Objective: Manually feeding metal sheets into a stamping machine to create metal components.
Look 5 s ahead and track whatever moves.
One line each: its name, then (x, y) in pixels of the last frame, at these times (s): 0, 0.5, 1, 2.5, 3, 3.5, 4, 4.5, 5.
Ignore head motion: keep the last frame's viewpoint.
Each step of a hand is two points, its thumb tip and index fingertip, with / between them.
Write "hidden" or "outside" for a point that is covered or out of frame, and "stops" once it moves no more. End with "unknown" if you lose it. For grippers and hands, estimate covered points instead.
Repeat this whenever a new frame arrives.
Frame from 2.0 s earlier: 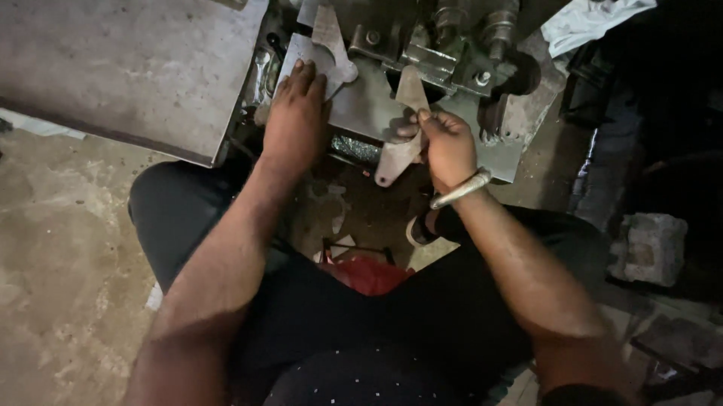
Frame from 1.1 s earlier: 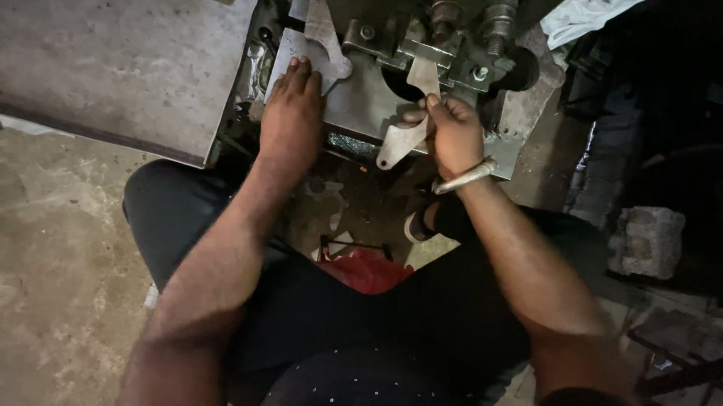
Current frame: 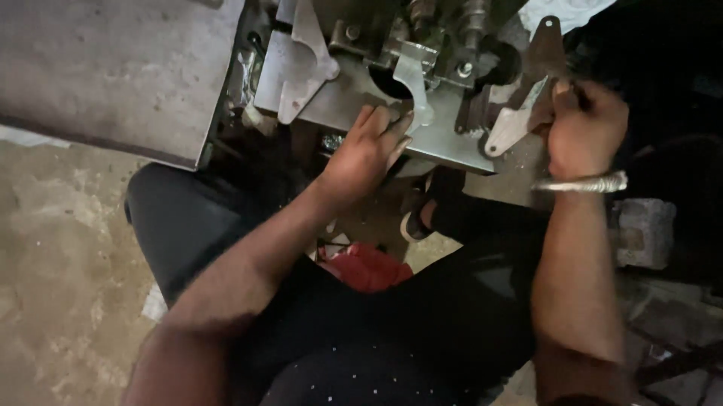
curved flat metal plate: (417, 95) (414, 100) (388, 136) (505, 98) hidden hidden hidden hidden hidden
curved flat metal plate: (320, 65) (320, 65) (320, 65) (408, 96) (410, 97) (396, 149) (401, 118) (400, 95) (403, 97)
curved flat metal plate: hidden hidden hidden (310, 66) (310, 66) (310, 66) (310, 66) (306, 59) (292, 74)
left hand: (407, 145)/(413, 115) (402, 153)/(409, 119) (389, 160)/(383, 130) (385, 148)/(402, 133) (396, 154)/(407, 120) (356, 135)/(356, 96) (324, 134)/(306, 77) (295, 128)/(311, 92) (303, 124)/(311, 76)
right hand: (557, 88)/(554, 88) (519, 78)/(528, 68) (409, 149)/(399, 126) (530, 102)/(523, 97) (525, 78)/(524, 69) (401, 170)/(408, 166) (411, 113)/(396, 119) (409, 80)/(396, 89) (412, 85)/(398, 92)

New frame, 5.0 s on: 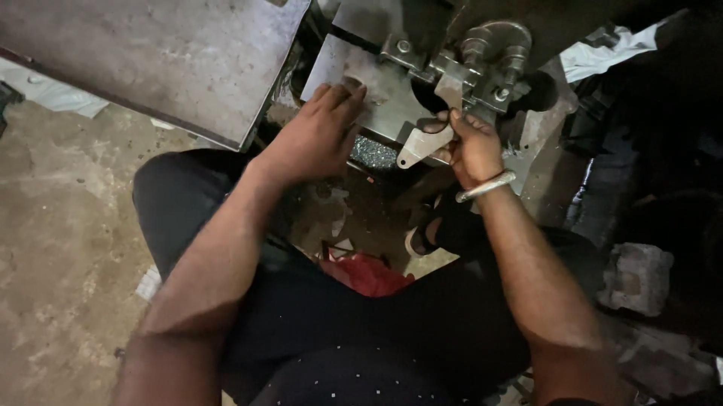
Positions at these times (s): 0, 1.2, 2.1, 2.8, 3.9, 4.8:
curved flat metal plate: (354, 87) (455, 113) (451, 136) (451, 135) hidden hidden
stack of punched metal plates: (544, 122) (544, 122) (544, 122) (544, 122) (628, 117) (542, 139)
left hand: (348, 134)/(364, 89) (433, 162)/(446, 133) (368, 86)/(369, 73) (403, 123)/(401, 121) (557, 150)/(578, 89) (508, 164)/(518, 140)
right hand: (456, 111)/(440, 116) (574, 106)/(589, 89) (460, 122)/(450, 125) (459, 123)/(452, 127) (594, 135)/(591, 124) (545, 112)/(521, 110)

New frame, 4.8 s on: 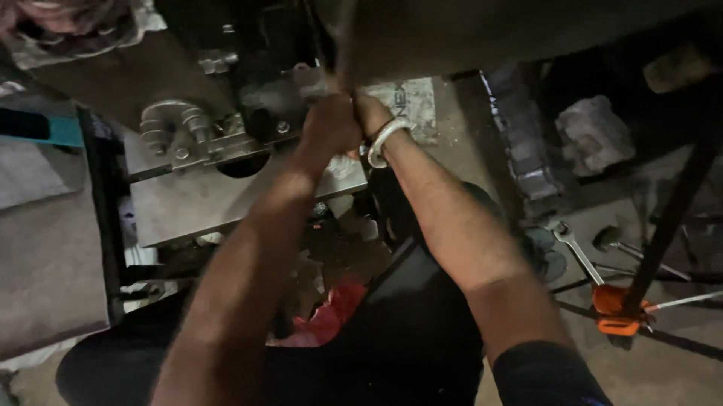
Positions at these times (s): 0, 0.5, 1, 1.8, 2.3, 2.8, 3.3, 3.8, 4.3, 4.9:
stack of punched metal plates: (337, 126) (320, 145) (311, 132) (280, 135) (273, 144) (278, 145) (313, 133) (313, 128) (298, 141) (317, 143)
left hand: (350, 153)/(346, 127) (325, 172)/(324, 115) (311, 144)/(303, 101) (251, 109)/(252, 110) (250, 128)/(247, 111) (253, 117)/(257, 109) (295, 127)/(308, 105) (285, 100)/(278, 88) (268, 190)/(256, 171) (291, 255)/(297, 275)
right hand: (351, 88)/(339, 97) (342, 115)/(341, 109) (328, 114)/(329, 99) (266, 128)/(276, 95) (254, 134)/(270, 102) (260, 135)/(277, 105) (304, 142)/(326, 91) (291, 123)/(344, 98) (292, 123)/(340, 106) (309, 126)/(329, 115)

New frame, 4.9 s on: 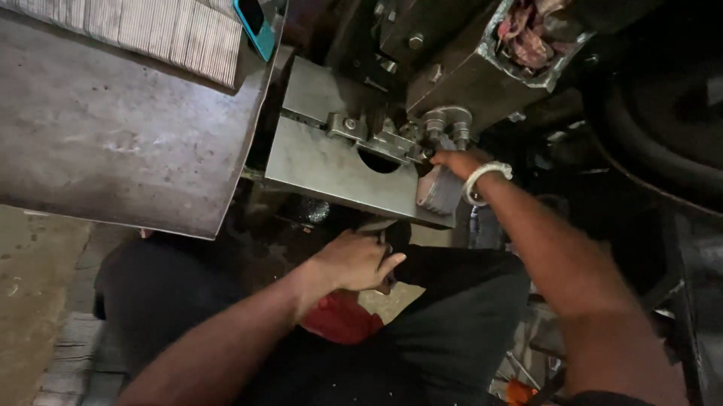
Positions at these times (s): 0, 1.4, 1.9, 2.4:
stack of punched metal plates: (443, 178) outside outside outside
left hand: (403, 261)/(383, 281) (293, 299)/(313, 274) unknown
right hand: (432, 159)/(441, 158) outside outside outside

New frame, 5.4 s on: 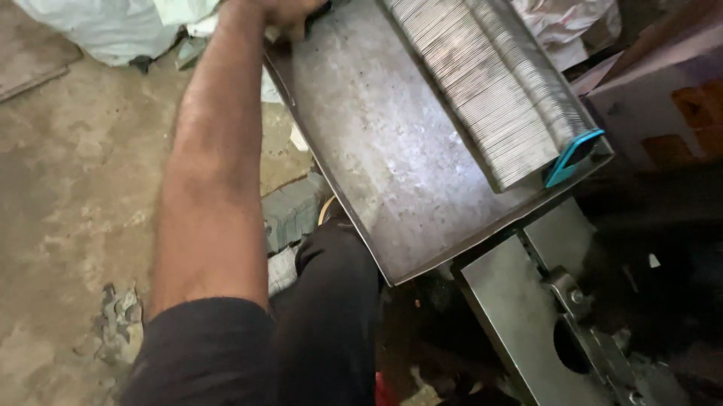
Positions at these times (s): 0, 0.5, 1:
bunch of unpunched metal blanks: hidden (366, 67) (490, 175)
left hand: (307, 46)/(323, 4) (396, 68)/(354, 33) (493, 191)/(464, 144)

